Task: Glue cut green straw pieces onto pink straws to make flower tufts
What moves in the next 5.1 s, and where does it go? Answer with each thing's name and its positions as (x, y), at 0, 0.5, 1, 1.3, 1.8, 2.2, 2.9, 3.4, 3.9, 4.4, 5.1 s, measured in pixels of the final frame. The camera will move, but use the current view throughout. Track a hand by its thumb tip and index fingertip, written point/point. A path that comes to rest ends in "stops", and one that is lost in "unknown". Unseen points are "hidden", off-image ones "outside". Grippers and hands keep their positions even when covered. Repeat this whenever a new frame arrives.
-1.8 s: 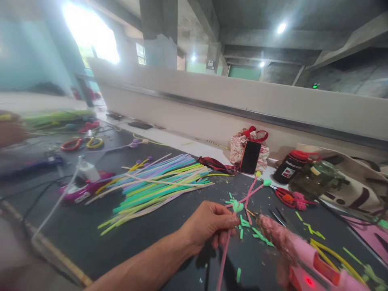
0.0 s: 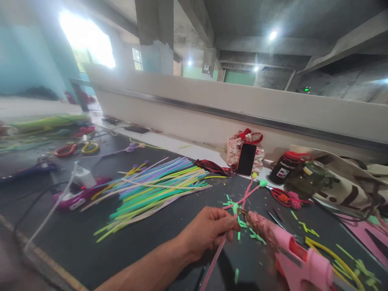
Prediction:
pink hot glue gun: (292, 254) (293, 256) (293, 258) (292, 260) (295, 261) (298, 261) (290, 289) outside stops
pink straw with green tuft: (234, 214) (235, 214) (236, 215) (236, 215) (237, 217) (237, 216) (237, 219) (255, 246) (251, 242) (250, 238) (249, 236)
left hand: (239, 219)/(238, 232) (240, 219)/(239, 234) (241, 219)/(239, 232) (240, 219)/(238, 232) (241, 223)/(239, 235) (242, 223)/(239, 234) (239, 224)/(239, 237) (252, 252)/(251, 267) (248, 248)/(248, 263) (248, 245)/(244, 259) (241, 240)/(237, 258)

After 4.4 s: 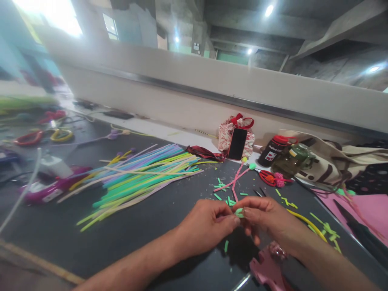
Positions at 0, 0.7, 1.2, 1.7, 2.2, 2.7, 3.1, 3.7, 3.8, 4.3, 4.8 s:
pink straw with green tuft: (238, 213) (238, 212) (237, 213) (236, 210) (236, 211) (236, 211) (235, 210) (223, 187) (221, 188) (222, 186) (224, 189)
short green straw piece: (226, 246) (226, 246) (226, 246) (226, 246) (226, 246) (226, 246) (226, 246) (226, 246) (226, 246) (225, 246) (226, 230)
left hand: (237, 220)/(232, 232) (230, 216)/(226, 232) (230, 214)/(225, 232) (231, 211)/(231, 226) (229, 216)/(231, 232) (226, 216)/(227, 230) (226, 216)/(229, 230) (223, 190)/(226, 205) (222, 188)/(225, 203) (221, 189)/(225, 202) (227, 195)/(226, 207)
right hand: (240, 213)/(233, 212) (243, 220)/(235, 208) (240, 219)/(232, 218) (247, 208)/(243, 208) (243, 213)/(245, 220) (245, 212)/(247, 221) (244, 211)/(247, 220) (246, 215)/(243, 222) (244, 220)/(242, 229) (231, 240)/(224, 247) (243, 214)/(240, 219)

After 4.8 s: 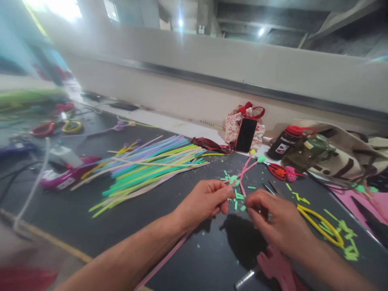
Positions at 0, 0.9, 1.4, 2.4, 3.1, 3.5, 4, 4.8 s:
short green straw piece: (234, 224) (238, 194) (236, 188) (230, 190) (245, 192) (254, 194) (241, 185) (237, 183)
left hand: (236, 189)/(234, 200) (239, 198)/(234, 201) (236, 195)/(232, 195) (229, 194)/(227, 199) (228, 201)/(226, 208) (230, 184)/(235, 200) (236, 187)/(236, 197) (236, 189)/(238, 199)
right hand: (252, 208)/(249, 213) (239, 195)/(236, 198) (235, 194)/(236, 201) (229, 198)/(231, 204) (233, 199)/(233, 202) (253, 187)/(256, 193) (246, 182)/(248, 189) (243, 181)/(246, 192)

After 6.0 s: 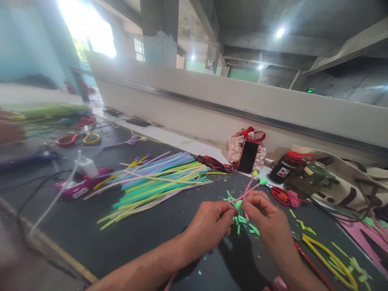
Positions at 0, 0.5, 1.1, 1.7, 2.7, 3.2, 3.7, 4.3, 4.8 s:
pink straw with green tuft: (238, 206) (237, 204) (235, 203) (241, 210) (240, 209) (241, 209) (239, 209) (242, 213) (241, 213)
short green straw piece: hidden hidden (253, 231) (258, 243) (251, 222) (246, 213) (250, 214) (245, 212) (243, 212)
left hand: (233, 212)/(233, 231) (233, 206)/(233, 227) (233, 205)/(237, 217) (241, 213)/(244, 225) (241, 217)/(239, 223) (238, 215)/(241, 224) (240, 216)/(239, 223) (240, 220)/(240, 229) (238, 220)/(239, 230)
right hand: (245, 203)/(246, 213) (253, 200)/(246, 198) (262, 238)/(259, 243) (262, 247)/(260, 253) (254, 220)/(259, 228) (247, 208)/(255, 223) (252, 207)/(258, 222) (246, 213)/(253, 223) (245, 212)/(252, 225)

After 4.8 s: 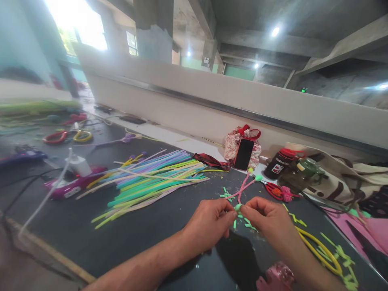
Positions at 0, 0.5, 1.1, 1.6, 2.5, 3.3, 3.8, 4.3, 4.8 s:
pink straw with green tuft: (237, 208) (237, 209) (242, 210) (250, 229) (248, 228) (247, 227) (249, 228) (248, 223) (240, 207)
left hand: (234, 214)/(235, 224) (234, 215)/(234, 225) (241, 215)/(241, 225) (249, 231)/(238, 242) (245, 232)/(238, 239) (244, 232)/(238, 238) (241, 233)/(240, 239) (240, 229)/(238, 234) (239, 209)/(236, 218)
right hand: (240, 206)/(247, 218) (240, 207)/(248, 220) (254, 217)/(247, 206) (254, 243)/(244, 231) (246, 232)/(243, 234) (248, 234)/(244, 233) (248, 234)/(244, 233) (245, 231)/(244, 231) (248, 226)/(238, 203)

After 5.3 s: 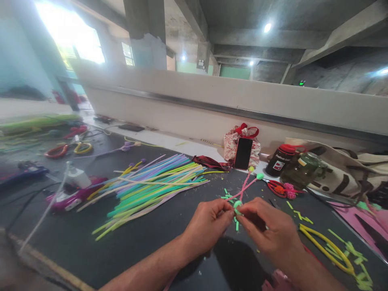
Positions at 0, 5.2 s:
pink straw with green tuft: (237, 206) (235, 214)

